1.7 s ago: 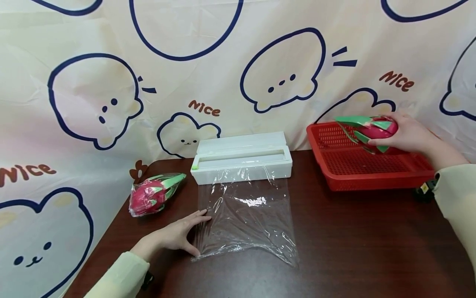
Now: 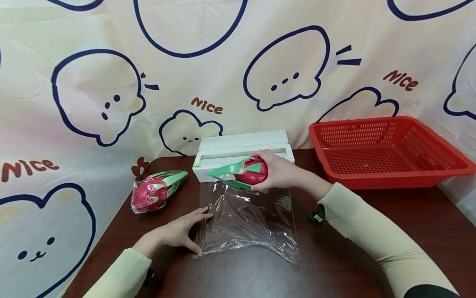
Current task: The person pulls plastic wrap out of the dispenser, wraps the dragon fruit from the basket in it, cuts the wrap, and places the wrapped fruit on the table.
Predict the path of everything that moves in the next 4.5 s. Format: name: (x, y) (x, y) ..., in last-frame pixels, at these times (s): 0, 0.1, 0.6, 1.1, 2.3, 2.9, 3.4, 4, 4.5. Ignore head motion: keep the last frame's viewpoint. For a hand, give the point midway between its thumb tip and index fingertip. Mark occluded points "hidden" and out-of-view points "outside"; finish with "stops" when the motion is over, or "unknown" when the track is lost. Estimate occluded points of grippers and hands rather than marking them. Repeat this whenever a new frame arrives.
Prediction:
pink and green dragon fruit: (245, 174) (242, 177) (238, 192) (240, 198) (242, 197) stops
left hand: (203, 233) (203, 233) (203, 233) (203, 233) (200, 230) (196, 223) (199, 240) (197, 255) (193, 252)
right hand: (246, 173) (243, 177) (239, 191) (237, 195) (241, 189) (260, 184) (276, 217) (285, 260) (290, 246)

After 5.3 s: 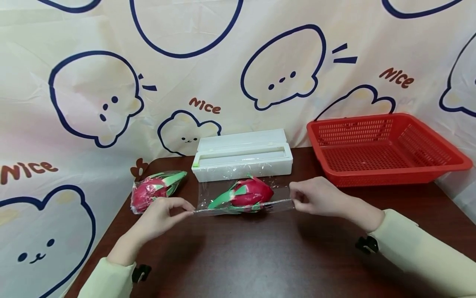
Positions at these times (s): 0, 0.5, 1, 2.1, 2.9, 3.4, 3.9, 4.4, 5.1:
clear plastic wrap sheet: (244, 200) (243, 192) (244, 189) (244, 193) stops
left hand: (188, 215) (197, 187) (215, 176) (233, 183) (227, 196) (231, 195) (232, 191) (232, 196) (236, 191)
right hand: (291, 201) (277, 178) (256, 173) (249, 178) (253, 188) (250, 196) (250, 188) stops

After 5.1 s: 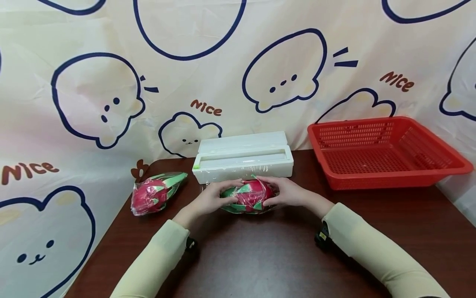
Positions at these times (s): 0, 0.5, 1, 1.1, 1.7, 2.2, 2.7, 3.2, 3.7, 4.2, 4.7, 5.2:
pink and green dragon fruit: (246, 196) (245, 193) (242, 189) (242, 188) (243, 187) (242, 186) (243, 186) stops
clear plastic wrap sheet: (245, 195) (244, 191) (242, 187) (242, 187) (242, 186) (242, 185) (242, 184) (243, 184) (243, 184) (244, 184) stops
left hand: (237, 193) (234, 186) (232, 182) (232, 181) (226, 179) (236, 184) (236, 181) (236, 183) (239, 184) (243, 183) stops
right hand: (254, 191) (251, 184) (247, 186) (247, 185) (247, 182) (247, 181) (248, 179) (248, 178) (248, 177) (247, 178) (253, 176) (276, 186)

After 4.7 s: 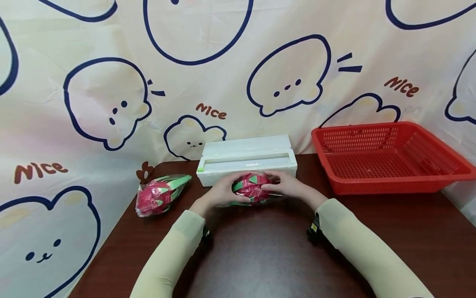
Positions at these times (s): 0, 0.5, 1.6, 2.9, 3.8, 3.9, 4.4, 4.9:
left hand: (248, 186) (247, 185) (247, 186) (247, 186) (244, 184) (240, 182) (205, 193) (201, 201)
right hand: (257, 179) (280, 189) (266, 178) (259, 176) (245, 182) stops

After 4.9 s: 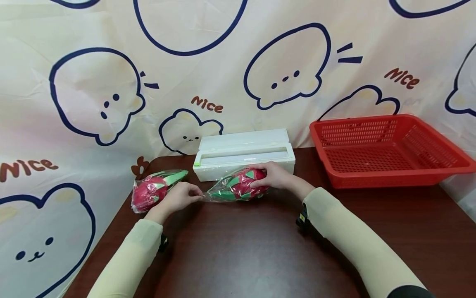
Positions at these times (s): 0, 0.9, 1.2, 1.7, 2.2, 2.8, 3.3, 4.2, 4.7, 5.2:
pink and green dragon fruit: (242, 185) (242, 184) (242, 184) (242, 185) (241, 185) (241, 187) (243, 187) (231, 181) stops
clear plastic wrap sheet: (237, 183) (239, 183) (240, 183) (240, 183) (239, 183) (239, 186) (241, 186) (226, 177) stops
left hand: (198, 197) (201, 191) (206, 188) (212, 188) (211, 185) (211, 188) (210, 189) (188, 169) (195, 163) (197, 162)
right hand: (244, 176) (244, 176) (243, 176) (244, 176) (244, 173) (243, 176) (244, 174) (230, 152) (210, 156) (203, 158)

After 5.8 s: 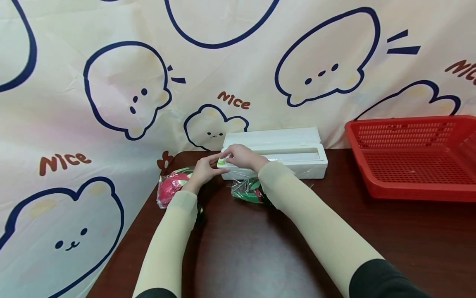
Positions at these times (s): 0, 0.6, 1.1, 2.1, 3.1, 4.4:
small green cutter slider: (221, 163) (221, 164) (226, 162) (232, 163) (246, 161) (276, 161)
right hand: (219, 159) (216, 163) (221, 162) (226, 162) (240, 162) (271, 162)

